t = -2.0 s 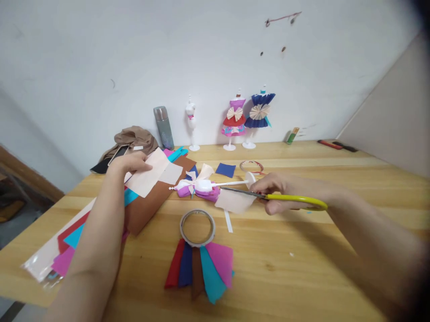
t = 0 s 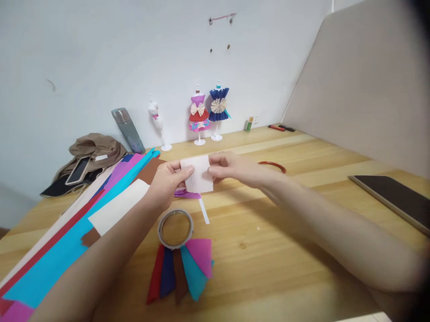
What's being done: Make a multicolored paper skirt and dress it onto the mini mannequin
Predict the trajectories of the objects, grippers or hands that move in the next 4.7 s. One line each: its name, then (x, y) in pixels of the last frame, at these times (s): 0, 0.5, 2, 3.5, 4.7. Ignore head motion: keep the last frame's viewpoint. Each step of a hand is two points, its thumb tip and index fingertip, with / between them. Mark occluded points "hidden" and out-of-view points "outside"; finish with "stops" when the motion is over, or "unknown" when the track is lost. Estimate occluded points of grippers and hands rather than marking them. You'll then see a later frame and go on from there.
small cream paper square: (198, 174) (196, 169) (204, 177) (192, 173) (195, 186)
left hand: (199, 168)/(198, 167) (196, 171)/(193, 168) (206, 177)/(199, 189) (182, 155)/(185, 156) (193, 161)/(195, 179)
right hand: (204, 168)/(206, 172) (201, 166)/(206, 166) (208, 171)/(202, 165) (205, 172)/(202, 171) (197, 182)/(208, 191)

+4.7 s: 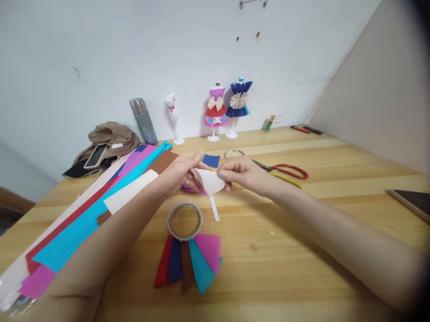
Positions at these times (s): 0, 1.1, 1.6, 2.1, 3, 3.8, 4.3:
small cream paper square: (210, 181) (215, 192) (213, 190) (212, 193) (219, 172) (212, 171) (217, 178)
left hand: (212, 154)/(211, 174) (218, 181)/(208, 188) (210, 189)/(206, 190) (212, 185)/(206, 191) (195, 158)/(193, 169) (212, 166)/(214, 172) (226, 173)/(217, 178)
right hand: (213, 176)/(224, 187) (215, 190)/(219, 192) (214, 188)/(220, 193) (215, 191)/(223, 196) (218, 167)/(226, 171) (218, 165)/(218, 164) (214, 168)/(221, 170)

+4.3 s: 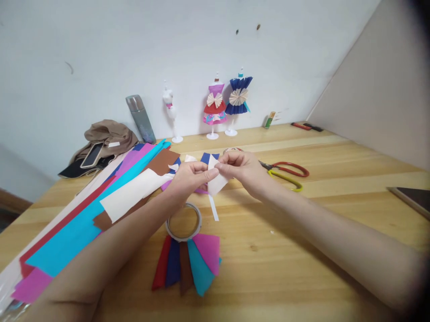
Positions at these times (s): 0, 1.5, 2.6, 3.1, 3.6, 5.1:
scissors with yellow and red handles: (279, 172) (274, 170) (264, 208) (257, 208) (255, 205) (261, 205)
small cream paper square: (216, 177) (219, 177) (226, 190) (224, 193) (225, 192) (215, 180)
left hand: (225, 172)/(216, 177) (224, 169)/(205, 180) (229, 180)/(217, 188) (230, 182)/(215, 191) (229, 181)/(213, 190) (222, 179)/(216, 181)
right hand: (213, 167)/(220, 169) (273, 173)/(275, 169) (247, 211)/(239, 211) (240, 209)/(241, 214) (232, 205)/(236, 213) (245, 209)/(236, 203)

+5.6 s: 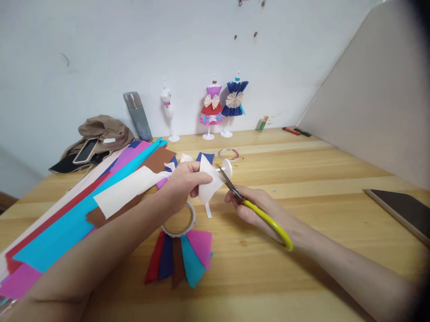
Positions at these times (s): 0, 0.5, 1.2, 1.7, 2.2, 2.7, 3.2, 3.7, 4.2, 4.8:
scissors with yellow and red handles: (249, 204) (248, 205) (247, 203) (247, 205) (256, 195) (259, 196) (249, 204) (244, 204) stops
small cream paper square: (209, 181) (209, 180) (209, 180) (210, 180) (223, 185) (232, 191) (212, 165) stops
left hand: (214, 180)/(209, 182) (214, 181)/(211, 182) (213, 179)/(207, 181) (213, 177)/(208, 178) (229, 182)/(223, 186) (240, 192)/(231, 200) (217, 164)/(213, 169) (211, 157)/(208, 163) (214, 157)/(213, 163) (209, 159)/(212, 167)
right hand: (232, 207)/(231, 208) (230, 205)/(234, 212) (227, 201)/(235, 213) (238, 196)/(232, 214) (237, 195)/(233, 193) (232, 199)/(236, 191) (235, 201)/(221, 197) (228, 201)/(217, 197) (225, 199)/(221, 194) (224, 200)/(225, 203)

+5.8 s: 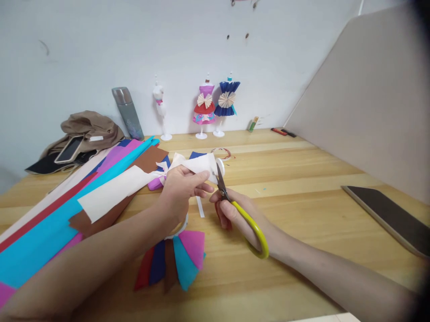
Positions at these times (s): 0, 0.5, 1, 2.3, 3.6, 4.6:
small cream paper square: (204, 165) (206, 167) (210, 174) (210, 175) (210, 177) (211, 180)
left hand: (216, 172)/(208, 176) (222, 174)/(213, 179) (222, 181)/(218, 183) (226, 180)/(220, 185) (230, 184)/(221, 187) (235, 188)/(225, 190)
right hand: (218, 199)/(214, 209) (220, 199)/(212, 201) (220, 202)/(212, 204) (222, 200)/(215, 210) (225, 199)/(214, 210) (225, 196)/(218, 213)

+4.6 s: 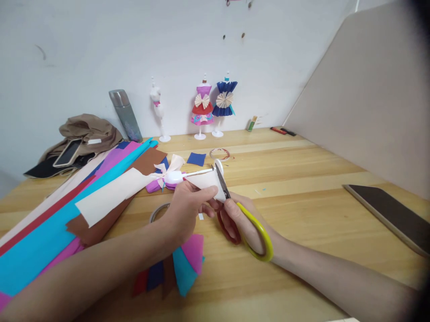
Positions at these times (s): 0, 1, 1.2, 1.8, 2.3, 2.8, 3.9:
scissors with yellow and red handles: (236, 207) (237, 208) (237, 208) (236, 210) (236, 209) (243, 197) (236, 207)
small cream paper square: (208, 182) (199, 181) (199, 181) (200, 182) (199, 182) (208, 181) (199, 168)
left hand: (231, 190)/(222, 192) (204, 192)/(215, 190) (203, 192)/(214, 191) (201, 196)/(213, 195) (201, 196)/(213, 195) (220, 185)/(211, 194) (202, 164)/(197, 169)
right hand: (222, 198)/(215, 215) (223, 205)/(219, 213) (221, 206)/(217, 215) (222, 208)/(219, 218) (220, 207)/(222, 220) (216, 203)/(219, 193) (218, 206)/(215, 207)

